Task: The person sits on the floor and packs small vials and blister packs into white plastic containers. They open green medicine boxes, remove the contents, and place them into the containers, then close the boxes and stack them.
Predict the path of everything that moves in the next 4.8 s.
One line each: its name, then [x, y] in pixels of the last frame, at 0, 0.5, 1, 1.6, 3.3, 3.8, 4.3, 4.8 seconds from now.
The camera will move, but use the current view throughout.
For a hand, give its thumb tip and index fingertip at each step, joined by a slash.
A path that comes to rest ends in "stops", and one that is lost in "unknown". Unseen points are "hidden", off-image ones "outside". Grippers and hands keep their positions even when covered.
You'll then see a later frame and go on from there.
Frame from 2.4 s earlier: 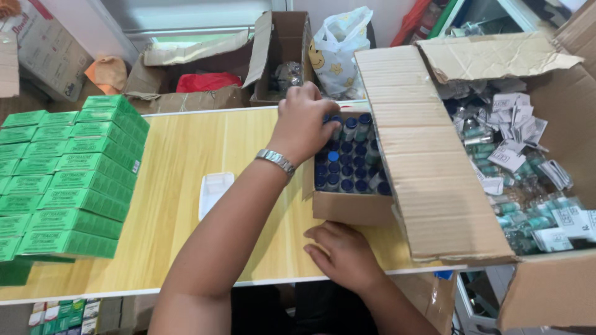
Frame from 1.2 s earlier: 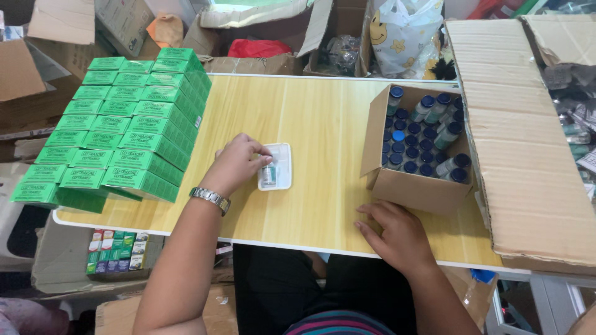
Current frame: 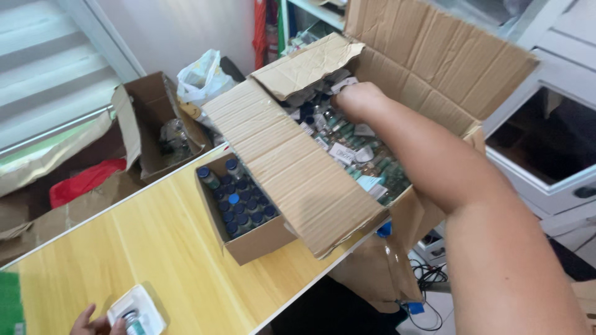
white plastic tray: [137, 313] [143, 305] [153, 295] [148, 297] [165, 287] [157, 294] [160, 292] [144, 303]
blue-capped glass vial: [133, 323] [141, 312] [151, 301] [151, 301] [162, 295] hidden hidden hidden
clear ampoule with teal label: hidden hidden hidden [159, 294] [173, 283] hidden hidden hidden
left hand: [126, 299]/[92, 290] [128, 305]/[109, 289] [150, 290]/[132, 279] [183, 304]/[134, 279] [191, 311]/[144, 276] [186, 312]/[137, 280] [190, 315]/[148, 283] outside
right hand: [350, 115]/[337, 111] [352, 117]/[337, 111] [368, 215]/[371, 200] [166, 305]/[170, 295] [360, 270]/[361, 257] [161, 307]/[149, 297] [175, 292]/[160, 295] [171, 304]/[159, 308]

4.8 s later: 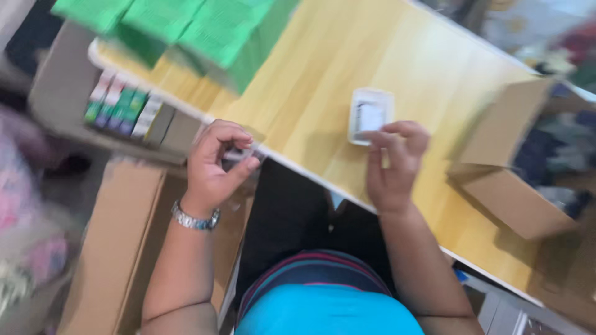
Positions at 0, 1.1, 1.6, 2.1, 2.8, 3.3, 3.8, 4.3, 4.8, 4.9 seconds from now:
green ceftriaxone medicine box: hidden hidden hidden hidden [218, 201] [126, 191] [238, 167] [302, 98] [345, 59] [346, 62]
cardboard carton of empty green boxes: [154, 256] [144, 269] [144, 239] stops
left hand: [256, 159]/[244, 139] [238, 253]/[239, 246] [222, 240]/[214, 221] [240, 234]/[221, 231] [234, 199]/[217, 200] [134, 210]/[114, 202] [205, 197]/[194, 144] [276, 120]/[292, 36] [323, 82]/[341, 2] [324, 90]/[334, 6]
right hand: [374, 143]/[369, 136] [361, 136]/[366, 136] [395, 136]/[406, 136] [418, 144]/[408, 136] [401, 138]/[408, 138] [355, 142]/[359, 144] [298, 183]/[293, 162] [354, 157]/[357, 155] [361, 131]/[373, 124] [359, 133]/[374, 129]

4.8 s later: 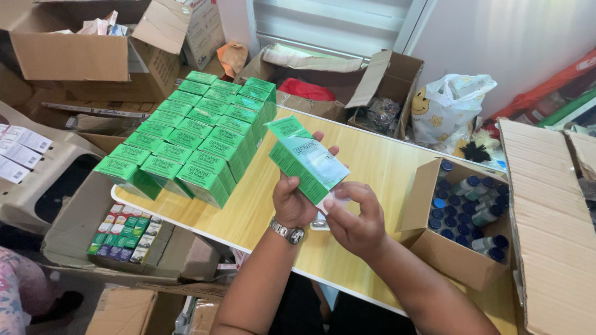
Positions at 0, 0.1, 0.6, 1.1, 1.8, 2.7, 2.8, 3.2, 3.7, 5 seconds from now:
green ceftriaxone medicine box: [308, 165] [309, 167] [303, 175] [302, 185] [303, 186] [302, 198] [299, 198] [296, 204] [291, 211] [291, 215]
left hand: [295, 179]/[303, 132] [297, 184]/[299, 135] [296, 190]/[276, 142] [290, 200]/[287, 149] [312, 221]/[306, 162] [307, 244]/[314, 171] [307, 250]/[313, 171] [309, 257]/[311, 174] [311, 267]/[304, 177] [320, 268]/[303, 180]
right hand: [328, 209]/[330, 203] [326, 210]/[331, 206] [324, 223]/[335, 216] [330, 225]/[339, 228] [329, 222]/[352, 204] [333, 231]/[344, 230] [333, 234]/[345, 231] [331, 240]/[343, 234] [341, 253]/[346, 255] [336, 239]/[344, 239]

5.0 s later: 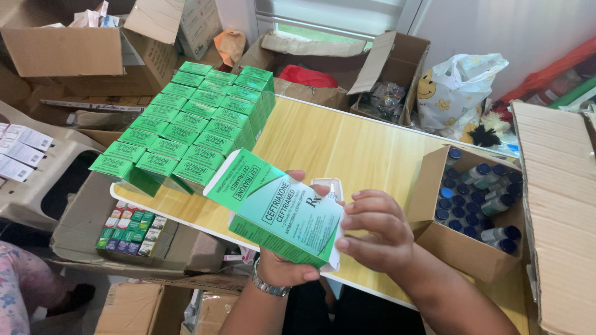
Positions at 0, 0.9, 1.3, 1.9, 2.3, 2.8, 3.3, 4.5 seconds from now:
white plastic tray: [327, 190] [327, 190] [327, 190] [327, 203] [340, 170] [315, 180] [311, 189] [299, 199]
folded white paper leaflet: hidden hidden [324, 199] [333, 201] [346, 167] [322, 178] [318, 187] hidden
green ceftriaxone medicine box: [284, 216] [304, 206] [264, 192] [262, 205] [271, 210] [274, 212] stops
left hand: [315, 272]/[296, 178] [317, 260]/[318, 187] [283, 216]/[244, 171] [289, 217]/[278, 191] [308, 218]/[283, 184] [309, 216]/[283, 188] [311, 221]/[282, 187] [276, 239]/[253, 192]
right hand: [332, 239]/[340, 241] [329, 240]/[335, 221] [345, 178]/[350, 156] [326, 208]/[342, 182] [336, 169]/[353, 153] [313, 177]/[329, 166] [308, 186]/[326, 163] [301, 203]/[310, 194]

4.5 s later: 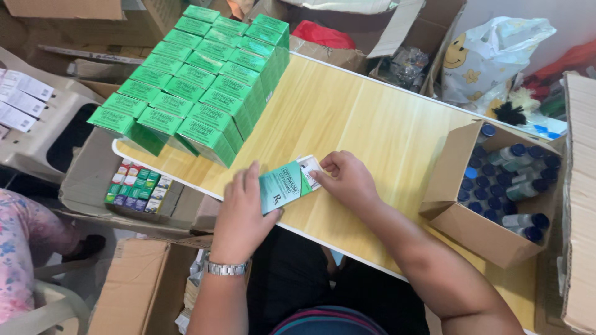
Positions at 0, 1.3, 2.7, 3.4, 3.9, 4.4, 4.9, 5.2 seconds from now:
green ceftriaxone medicine box: [283, 185] [321, 166] [326, 168] [285, 191] [144, 159] [149, 144] hidden hidden
left hand: [283, 212]/[260, 161] [335, 185]/[304, 150] [330, 190]/[314, 152] [316, 203]/[274, 178] [190, 162]/[123, 156] [180, 155]/[127, 155] [328, 235]/[316, 211] [414, 302]/[420, 288]
right hand: [311, 175]/[321, 166] [330, 177]/[341, 168] [334, 172]/[331, 164] [304, 211]/[311, 186] [305, 201]/[305, 193] [303, 202]/[304, 198] [326, 210]/[331, 203] [448, 312]/[464, 306]

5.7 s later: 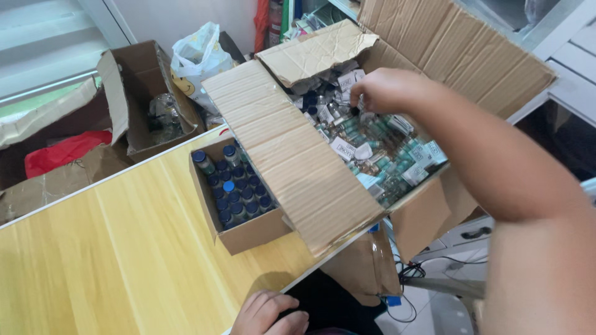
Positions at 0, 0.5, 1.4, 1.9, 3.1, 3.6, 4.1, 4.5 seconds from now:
blue-capped vial and ampoule pair: hidden hidden [334, 95] [288, 269] [211, 271] [201, 268] stops
left hand: [304, 321]/[300, 314] [307, 298]/[306, 294] [292, 297]/[289, 291] outside/[195, 323] [205, 287]/[170, 268] outside outside outside
right hand: [368, 107]/[354, 103] [354, 121]/[342, 111] [330, 108]/[331, 90] [284, 284]/[276, 256] [215, 284]/[206, 272] outside outside outside

